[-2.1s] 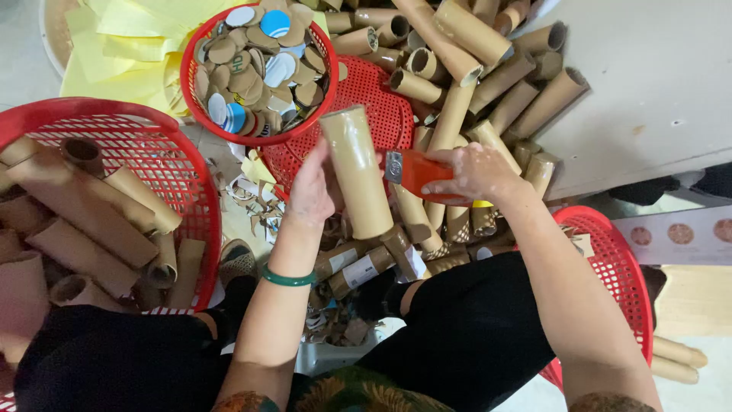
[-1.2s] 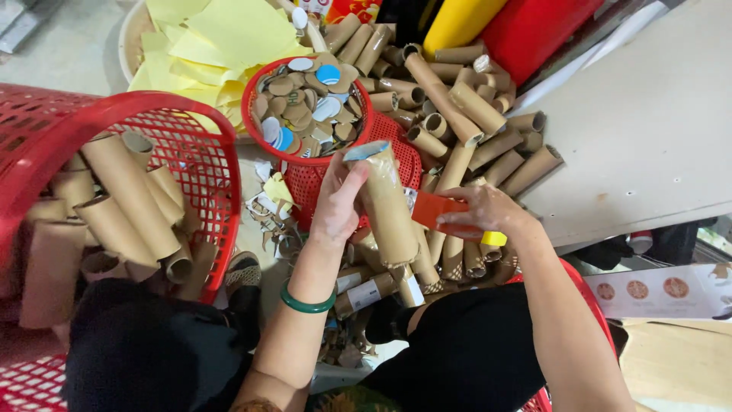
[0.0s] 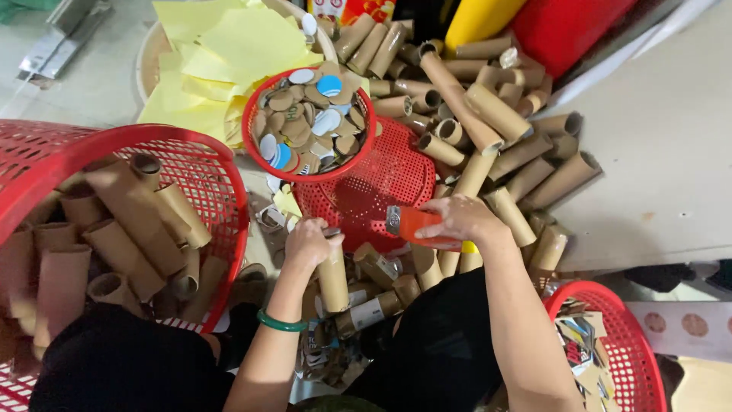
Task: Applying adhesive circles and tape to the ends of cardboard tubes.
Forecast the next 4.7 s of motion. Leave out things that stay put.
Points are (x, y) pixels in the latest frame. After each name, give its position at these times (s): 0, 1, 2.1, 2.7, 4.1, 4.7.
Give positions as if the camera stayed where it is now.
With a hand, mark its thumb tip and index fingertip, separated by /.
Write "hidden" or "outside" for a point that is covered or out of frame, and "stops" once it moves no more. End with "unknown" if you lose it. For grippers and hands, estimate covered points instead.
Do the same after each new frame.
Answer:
orange tape dispenser: (423, 227) (431, 234) (440, 221) (439, 237) (438, 240) (435, 235)
brown cardboard tube: hidden hidden (282, 187) (366, 183) (364, 191) (357, 184)
left hand: (343, 239)/(326, 232) (197, 177)/(164, 172) (292, 183)/(272, 174) (374, 207)/(358, 176) (388, 195)/(364, 172) (381, 209)/(354, 154)
right hand: (417, 239)/(422, 209) (428, 237)/(431, 215) (442, 224)/(447, 202) (442, 244)/(445, 221) (439, 249)/(445, 226) (435, 247)/(441, 222)

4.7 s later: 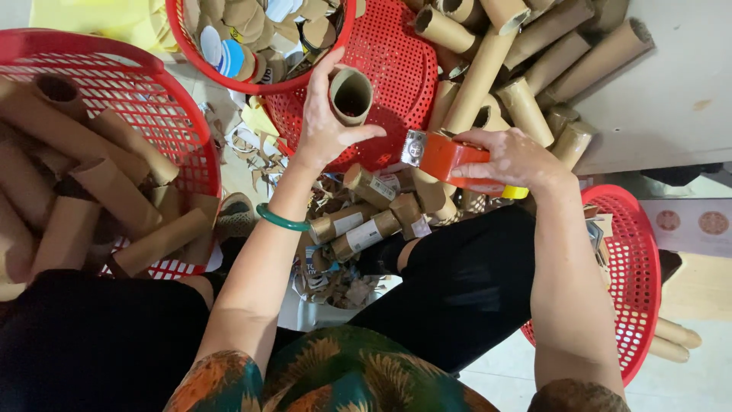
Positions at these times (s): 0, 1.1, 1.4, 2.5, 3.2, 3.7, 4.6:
orange tape dispenser: (453, 159) (436, 140) (433, 149) (450, 145) (474, 106) (475, 102) (470, 106)
blue cardboard circle with white stripes: outside outside outside (371, 80) (370, 79) (363, 77) (363, 78)
left hand: (384, 132)/(341, 54) outside outside (368, 123)/(354, 49) (364, 101)/(350, 35) (356, 114)/(361, 70) (368, 104)/(355, 52)
right hand: (454, 176)/(460, 140) (439, 162)/(440, 114) (435, 167)/(438, 124) (446, 161)/(453, 122) (507, 143)/(493, 93) (495, 127)/(494, 86) (488, 130)/(486, 90)

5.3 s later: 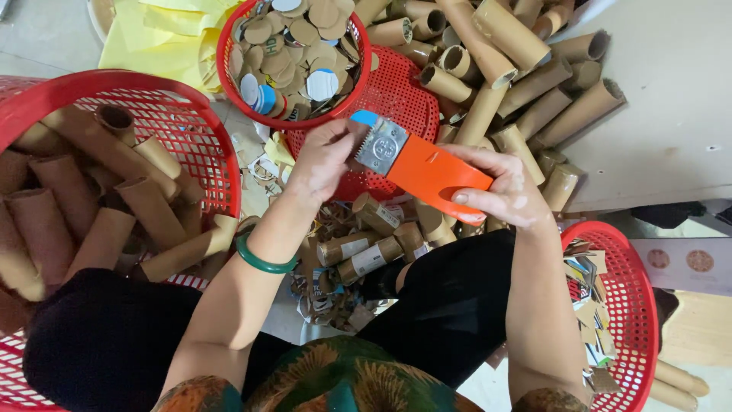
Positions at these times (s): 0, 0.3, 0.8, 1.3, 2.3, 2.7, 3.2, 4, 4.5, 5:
orange tape dispenser: (429, 172) (481, 178) (428, 163) (418, 176) (451, 177) (450, 174) (431, 190) (454, 163) (424, 187) (437, 175)
blue cardboard circle with white stripes: (364, 120) (364, 120) (364, 120) (352, 140) (374, 139) (364, 131) (372, 131) (372, 131) (352, 142) (361, 120)
left hand: (359, 132)/(368, 130) (297, 90)/(300, 91) (339, 128)/(334, 128) (379, 140)/(344, 123) (376, 165)/(384, 123) (366, 170)/(360, 108) (349, 163)/(363, 163) (337, 135)/(340, 143) (383, 141)/(324, 110) (384, 134)/(347, 114)
right hand: (456, 198)/(444, 154) (505, 198)/(492, 155) (433, 175)/(437, 143) (411, 195)/(419, 159) (451, 188)/(457, 159) (455, 191)/(461, 160) (462, 207)/(442, 165) (459, 174)/(463, 146) (429, 195)/(428, 171) (422, 200)/(429, 159)

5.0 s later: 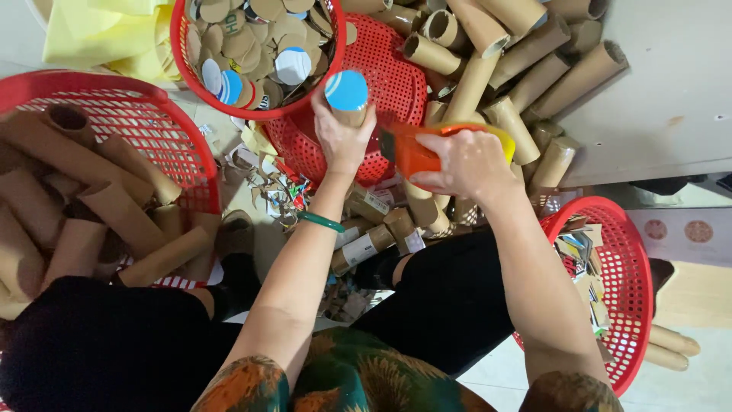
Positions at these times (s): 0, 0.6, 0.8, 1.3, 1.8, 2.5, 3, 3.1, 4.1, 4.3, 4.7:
orange tape dispenser: (429, 151) (428, 141) (421, 150) (425, 140) (406, 125) (392, 120) (482, 160) (476, 161) (444, 127) (443, 129) (436, 137)
brown cardboard tube: (348, 111) (354, 124) (357, 158) (360, 136) (350, 136) (320, 166) (350, 124) (346, 145) (366, 130) (367, 126) (354, 130)
blue cardboard circle with white stripes: (345, 90) hidden hidden hidden hidden hidden hidden (379, 88) (367, 84) (372, 110) hidden
left hand: (371, 106)/(328, 85) (366, 151)/(330, 115) (356, 122)/(356, 123) (360, 100)/(357, 102) (347, 93)/(344, 95) (345, 128)/(335, 109) (368, 139)/(333, 111) (366, 137)/(333, 110) (377, 132)/(369, 71) (385, 136)/(366, 76) (374, 121)/(369, 107)
right hand: (413, 179)/(420, 133) (432, 147)/(439, 128) (430, 157)/(428, 137) (425, 148)/(433, 126) (401, 125)/(415, 108) (387, 120)/(407, 102) (484, 169)/(493, 146) (479, 168)/(488, 146) (433, 157)/(447, 113) (433, 157)/(446, 117) (429, 158)/(435, 119)

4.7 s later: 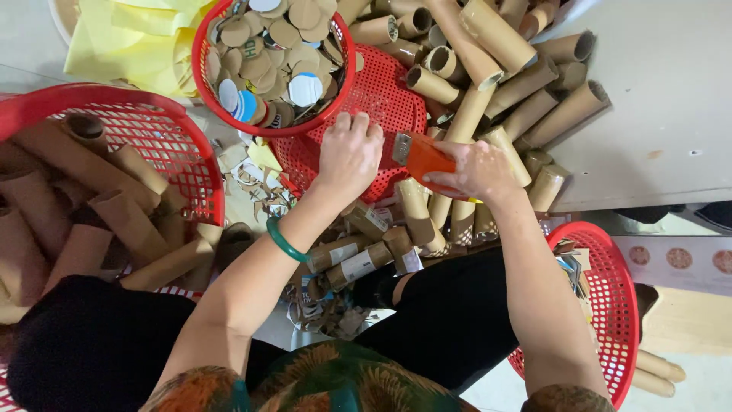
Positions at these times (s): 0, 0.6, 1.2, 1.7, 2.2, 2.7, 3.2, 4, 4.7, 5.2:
orange tape dispenser: (432, 161) (431, 163) (434, 166) (436, 162) (421, 156) (423, 155) (417, 154) (436, 165) (441, 166) (443, 165)
brown cardboard tube: (355, 151) (331, 175) (351, 197) outside hidden hidden hidden hidden hidden hidden
blue cardboard circle with white stripes: hidden hidden (353, 255) outside hidden hidden hidden hidden hidden hidden
narrow brown cardboard tube: (166, 265) (166, 265) (166, 265) (166, 265) (146, 274) (150, 268) (65, 259) (336, 167) (341, 162) (344, 163)
left hand: (374, 144)/(370, 130) (327, 205)/(307, 176) (361, 244)/(349, 225) (333, 136)/(320, 106) (192, 230)/(218, 233) (155, 224)/(185, 206) (102, 231)/(129, 184) (342, 184)/(332, 160) (341, 184)/(321, 145) (290, 94)/(283, 80)
right hand: (425, 180)/(431, 144) (426, 175)/(438, 144) (430, 175)/(440, 147) (433, 167)/(446, 140) (420, 163)/(430, 133) (422, 163)/(429, 133) (417, 160)/(425, 131) (437, 176)/(447, 146) (443, 177)/(449, 149) (446, 179)/(452, 148)

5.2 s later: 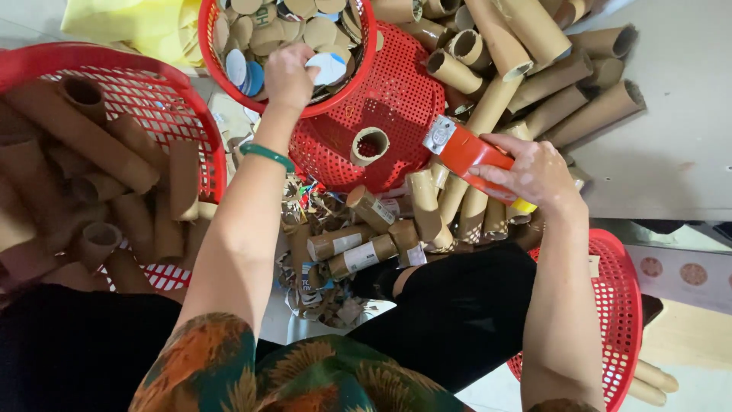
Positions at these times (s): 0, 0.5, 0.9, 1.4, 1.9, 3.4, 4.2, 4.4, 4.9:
orange tape dispenser: (474, 158) (472, 160) (477, 163) (466, 157) (466, 158) (433, 167) (461, 150) (459, 152) (459, 157)
white cardboard circle: (326, 69) (367, 135) (371, 137) (372, 137) (371, 136) (369, 139) (388, 131) (389, 132) (382, 132)
left hand: (314, 71)/(308, 56) (352, 124)/(355, 118) (357, 124)/(355, 119) (361, 126)/(354, 123) (358, 127)/(345, 125) (391, 150)/(356, 121) (387, 159)/(390, 112) (392, 156)/(392, 109) (378, 155)/(380, 97)
right hand: (476, 173)/(485, 141) (477, 172)/(485, 141) (482, 176)/(490, 144) (472, 172)/(480, 142) (470, 173)/(480, 139) (427, 179)/(437, 149) (449, 167)/(464, 132) (451, 169)/(463, 132) (456, 175)/(467, 139)

